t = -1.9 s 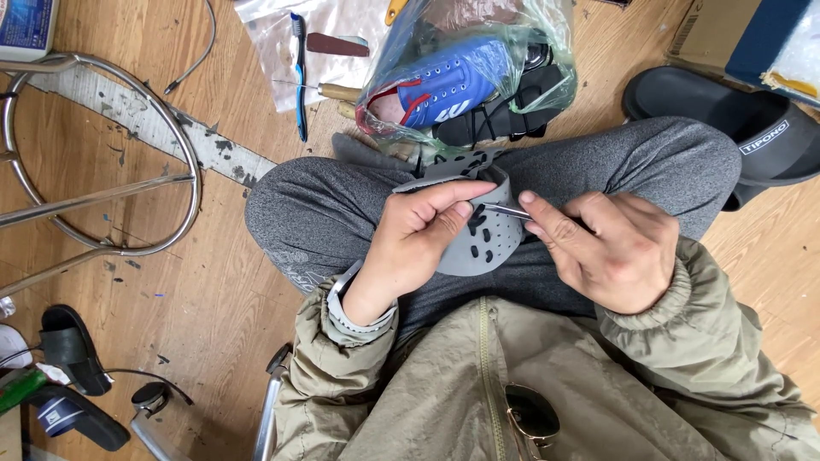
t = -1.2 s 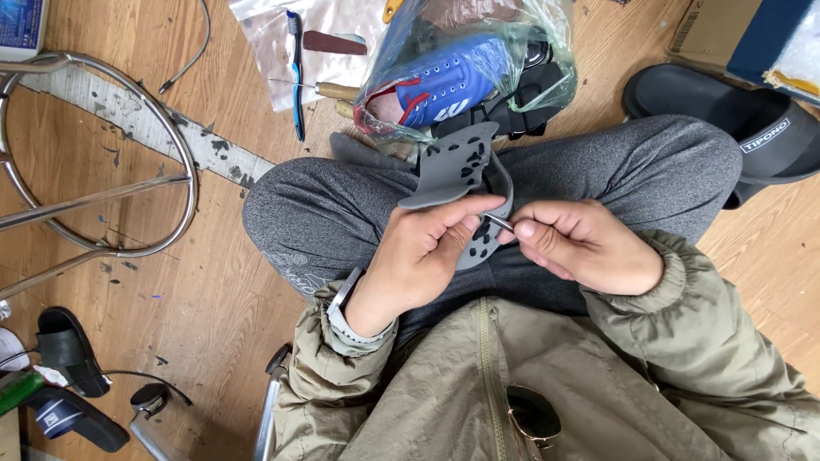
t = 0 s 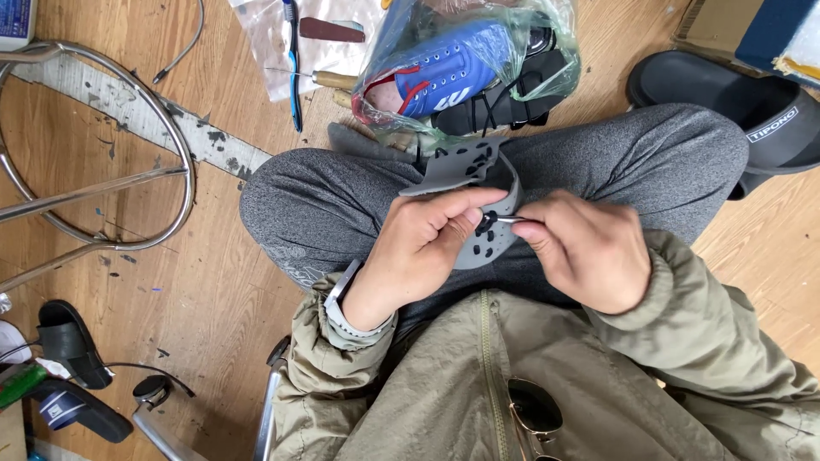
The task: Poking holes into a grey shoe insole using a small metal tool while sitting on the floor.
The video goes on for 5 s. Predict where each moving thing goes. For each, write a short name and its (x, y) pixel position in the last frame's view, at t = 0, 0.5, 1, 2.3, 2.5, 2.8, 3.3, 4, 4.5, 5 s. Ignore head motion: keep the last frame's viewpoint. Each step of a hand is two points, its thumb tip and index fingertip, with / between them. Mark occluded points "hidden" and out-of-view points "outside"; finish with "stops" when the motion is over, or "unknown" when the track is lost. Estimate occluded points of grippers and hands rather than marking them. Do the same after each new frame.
right hand: (520, 226)/(516, 221) (532, 208)/(528, 238) (518, 210)/(514, 228) (517, 205)/(517, 212) (517, 217)/(516, 229) (509, 211)/(517, 216) (513, 221)/(519, 227) (517, 211)/(525, 212) (508, 220)/(513, 218) (513, 219)/(518, 217)

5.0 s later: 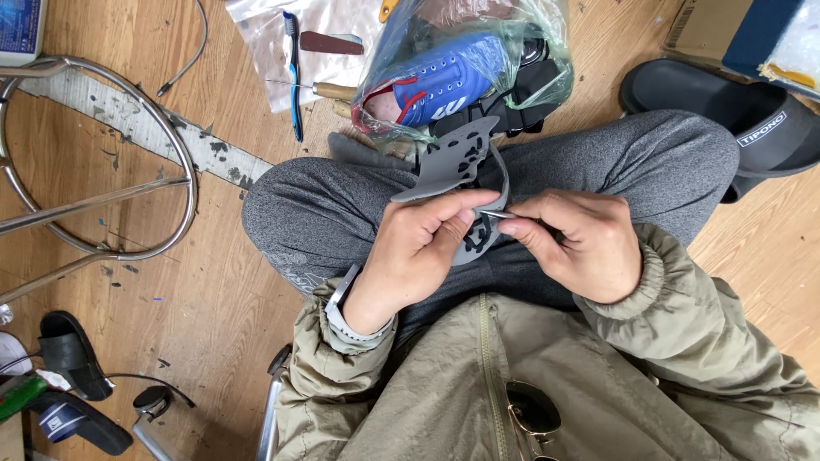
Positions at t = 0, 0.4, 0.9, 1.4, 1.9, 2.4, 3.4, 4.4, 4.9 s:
right hand: (509, 222)/(514, 219) (506, 222)/(518, 213) (521, 219)/(526, 251) (519, 223)/(527, 245) (521, 228)/(520, 221) (532, 229)/(520, 241) (527, 226)/(533, 246) (531, 233)/(519, 233) (522, 227)/(520, 212)

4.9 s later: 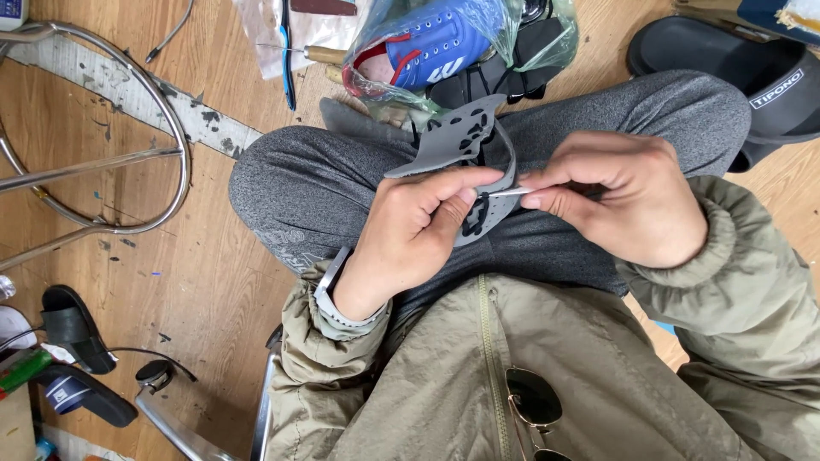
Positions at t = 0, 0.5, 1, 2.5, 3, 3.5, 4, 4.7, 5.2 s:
grey perforated insole with black lace: (466, 164) (467, 165) (478, 161) (481, 158) (477, 159) (477, 160) (474, 160) (489, 178) (476, 176)
small metal tweezers: (516, 192) (513, 196) (519, 192) (531, 188) (518, 191) (518, 196) (526, 196) (531, 207) (526, 207)
left hand: (466, 194)/(493, 180) (468, 197)/(494, 178) (474, 191)/(505, 174) (477, 191)/(509, 172) (474, 190)/(506, 174) (476, 190)/(503, 174) (474, 190)/(504, 174) (475, 216)/(509, 181) (465, 218)/(510, 187)
right hand: (528, 202)/(526, 185) (537, 196)/(530, 208) (538, 199)/(532, 184) (539, 202)/(548, 191) (539, 201)/(534, 187) (543, 204)/(536, 188) (550, 201)/(540, 197) (556, 217)/(546, 201) (551, 218)/(541, 206)

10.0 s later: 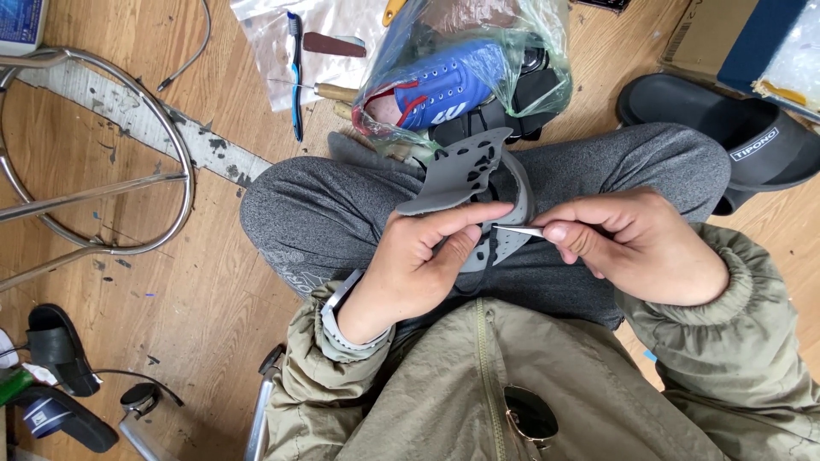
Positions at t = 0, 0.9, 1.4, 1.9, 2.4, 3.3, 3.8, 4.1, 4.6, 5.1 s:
grey perforated insole with black lace: (479, 199) (476, 194) (479, 200) (481, 199) (478, 198) (467, 201) stops
small metal tweezers: (527, 229) (522, 228) (526, 233) (520, 240) (528, 234) (519, 234) (513, 229) (509, 229) (514, 230) (507, 229)
left hand: (468, 235)/(505, 209) (471, 236)/(509, 212) (469, 236)/(506, 211) (470, 237)/(507, 212) (465, 235)/(501, 209) (458, 236)/(492, 211) stops
right hand: (556, 236)/(539, 231) (540, 231)/(535, 243) (538, 248)/(534, 235) (548, 243)/(527, 255) (551, 233)/(531, 255) (539, 231)/(521, 258) (534, 245)/(517, 255) (528, 245)/(533, 253) (537, 235)/(542, 221) (520, 241)/(520, 227)

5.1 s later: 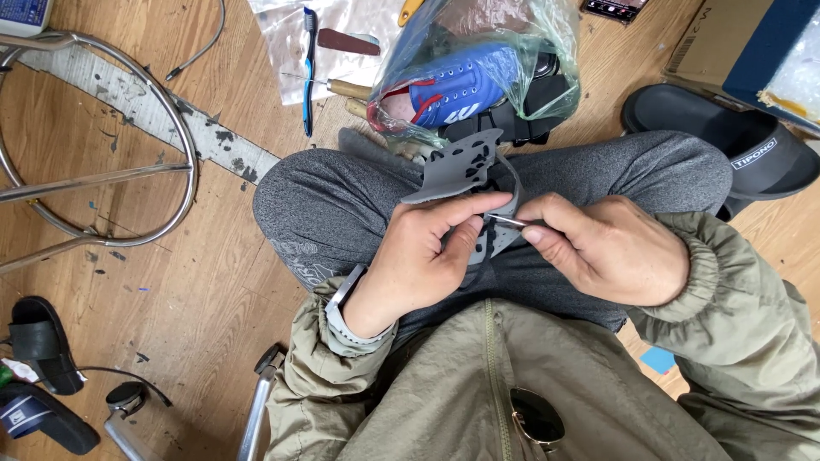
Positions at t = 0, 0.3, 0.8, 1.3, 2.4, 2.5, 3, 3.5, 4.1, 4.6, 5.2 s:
grey perforated insole with black lace: (474, 188) (477, 189) (484, 191) (481, 188) (492, 185) (486, 184) (485, 187) (481, 186) (486, 187) stops
small metal tweezers: (516, 223) (519, 220) (521, 222) (521, 216) (532, 218) (533, 217) (529, 218) (530, 218) (529, 224) (531, 220) (531, 216)
left hand: (467, 228)/(504, 200) (470, 229)/(505, 200) (476, 228)/(511, 203) (474, 224)/(507, 196) (480, 221)/(506, 191) stops
right hand: (529, 235)/(529, 220) (534, 233)/(532, 219) (534, 238)/(541, 236) (535, 219)/(533, 205) (539, 222)/(542, 207) (540, 224)/(542, 210) (541, 226)/(540, 216) (543, 229)/(538, 212) (535, 230)/(540, 213) (556, 208)/(555, 213) (548, 207)/(554, 215)

